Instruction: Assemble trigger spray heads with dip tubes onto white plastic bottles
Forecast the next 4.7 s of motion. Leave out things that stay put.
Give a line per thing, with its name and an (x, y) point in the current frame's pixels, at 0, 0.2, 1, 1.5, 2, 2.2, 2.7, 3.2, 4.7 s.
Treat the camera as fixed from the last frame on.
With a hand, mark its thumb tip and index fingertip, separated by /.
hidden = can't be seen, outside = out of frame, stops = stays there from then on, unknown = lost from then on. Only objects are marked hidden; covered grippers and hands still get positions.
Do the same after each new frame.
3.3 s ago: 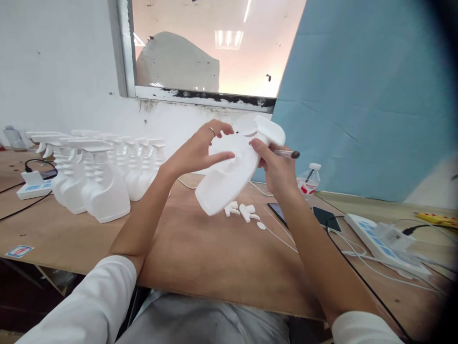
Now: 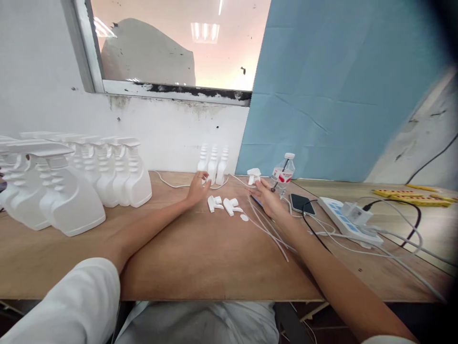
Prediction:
white trigger spray head: (254, 175) (252, 172) (222, 197) (205, 211) stops
slim metal hand tool: (266, 186) (266, 185) (231, 212) (243, 214) (232, 220) (236, 214) (232, 221) (238, 212) (250, 205)
left hand: (209, 181)/(207, 177) (214, 199)/(213, 197) unknown
right hand: (255, 180)/(255, 181) (255, 179)/(253, 176) (231, 196)/(224, 204) (227, 204)/(225, 212) (219, 211)/(222, 220) (221, 205)/(220, 215) (220, 211)/(227, 221) (222, 203)/(222, 213) (237, 199)/(231, 214)

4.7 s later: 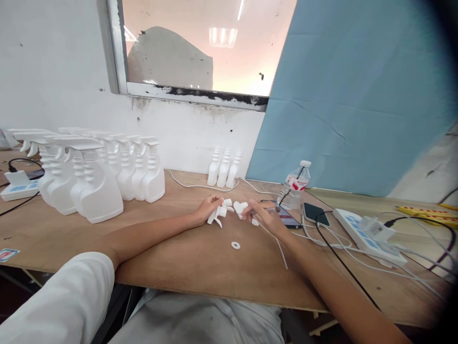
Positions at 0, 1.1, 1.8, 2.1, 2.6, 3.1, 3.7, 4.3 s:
white plastic bottle: (97, 195) (97, 195) (104, 193) (157, 189) (216, 193) (207, 186) (207, 187) (200, 177)
white trigger spray head: (83, 148) (83, 148) (103, 146) (179, 145) (240, 135) (245, 134) (241, 134) (332, 100)
slim metal hand tool: (263, 209) (259, 207) (262, 208) (253, 187) (255, 156) (255, 157) (257, 156) (296, 124)
left hand: (225, 199)/(221, 203) (206, 156)/(206, 154) (116, 143)/(106, 144) (178, 138)/(180, 136) (213, 158)/(210, 136) (200, 195)/(200, 182) (197, 196)/(198, 185) (192, 165)/(200, 176)
right hand: (250, 202)/(243, 216) (249, 204)/(256, 220) (249, 199)/(247, 207) (236, 181)/(232, 187) (232, 150)/(231, 144) (232, 152)/(237, 138) (239, 151)/(233, 135) (316, 122)/(306, 115)

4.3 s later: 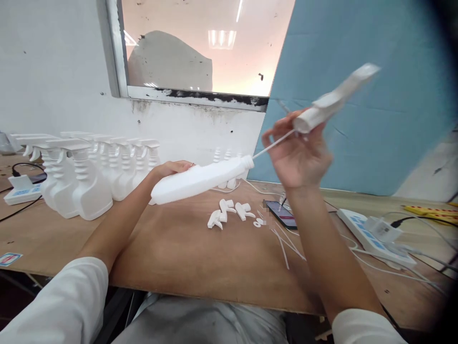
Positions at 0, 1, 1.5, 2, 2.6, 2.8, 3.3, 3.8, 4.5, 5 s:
white plastic bottle: (200, 180) (208, 166) stops
white trigger spray head: (333, 99) (267, 190) (263, 195) (256, 192) (243, 225) (237, 221) (229, 208) stops
slim metal hand tool: (297, 124) (285, 200) (283, 199) (282, 198) (280, 197) (280, 198) (264, 201) (253, 217) (257, 213) (250, 218)
thin translucent dip tube: (272, 145) (296, 234) (293, 234) (285, 222) (284, 225) hidden hidden hidden hidden hidden
left hand: (193, 167)/(200, 178) (208, 176)/(204, 171) (207, 180)/(209, 175) (265, 195)/(260, 191) (247, 213)/(249, 221) (242, 209)/(242, 219) (232, 197)/(228, 207) unknown
right hand: (318, 122)/(307, 115) (272, 193)/(280, 198) (269, 193)/(279, 201) (266, 189)/(273, 200) (271, 188)/(267, 194) (269, 188)/(267, 207) (256, 196)/(253, 202) (246, 212)/(245, 217) (246, 207)/(248, 217) (243, 215)/(237, 215)

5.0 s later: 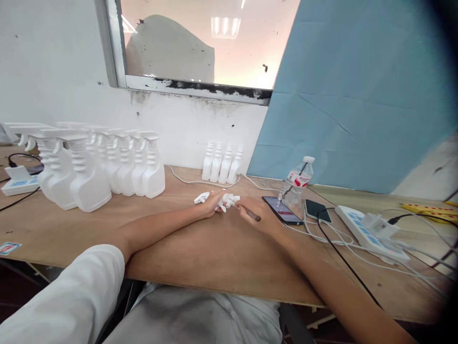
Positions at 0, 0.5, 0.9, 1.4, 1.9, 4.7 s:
slim metal hand tool: (248, 212) (257, 206) (250, 212) (246, 215) (255, 207) (248, 215)
left hand: (227, 189)/(228, 199) (232, 197)/(231, 201) (227, 191)/(228, 200) (229, 192)/(228, 200) (231, 197)/(229, 200) unknown
right hand: (242, 209)/(235, 209) (247, 205)/(245, 212) (240, 208)/(239, 215) (236, 211)/(239, 216) (242, 205)/(245, 213) (239, 208)/(230, 204)

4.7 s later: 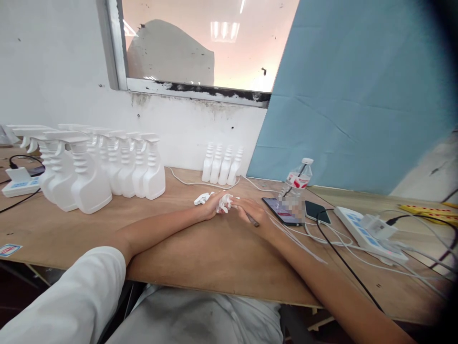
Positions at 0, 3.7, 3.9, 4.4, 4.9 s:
white plastic bottle: (90, 187) (98, 185) (111, 194) (202, 196) (221, 175)
white trigger spray head: (74, 141) (98, 145) (117, 140) (223, 145) (255, 125)
slim metal hand tool: (248, 216) (260, 209) (255, 205) (241, 159) (274, 144)
right hand: (239, 209)/(230, 206) (249, 200)/(244, 206) (242, 197)/(238, 204) (213, 159)/(219, 158) (246, 137)/(250, 143)

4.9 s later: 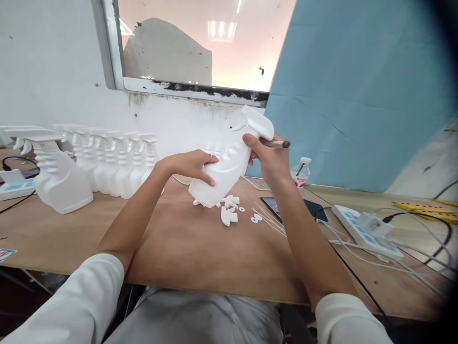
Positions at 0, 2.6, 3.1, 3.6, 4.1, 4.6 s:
white plastic bottle: (220, 175) (187, 157) (190, 160) (198, 162) stops
white trigger spray head: (255, 124) (398, 68) (382, 70) (303, 116) (264, 172) (262, 181)
slim metal hand tool: (274, 143) (343, 121) (355, 121) (319, 140) (286, 185) (276, 189)
left hand: (215, 184)/(215, 170) (178, 154)/(186, 157) (191, 166)/(183, 163) (197, 176)/(194, 172) (197, 182)/(199, 179) (216, 200)/(220, 201)
right hand: (246, 137)/(250, 143) (360, 105)/(347, 102) (360, 105)/(352, 107) (302, 127)/(306, 134) (272, 174)/(279, 181) (264, 185)/(266, 184)

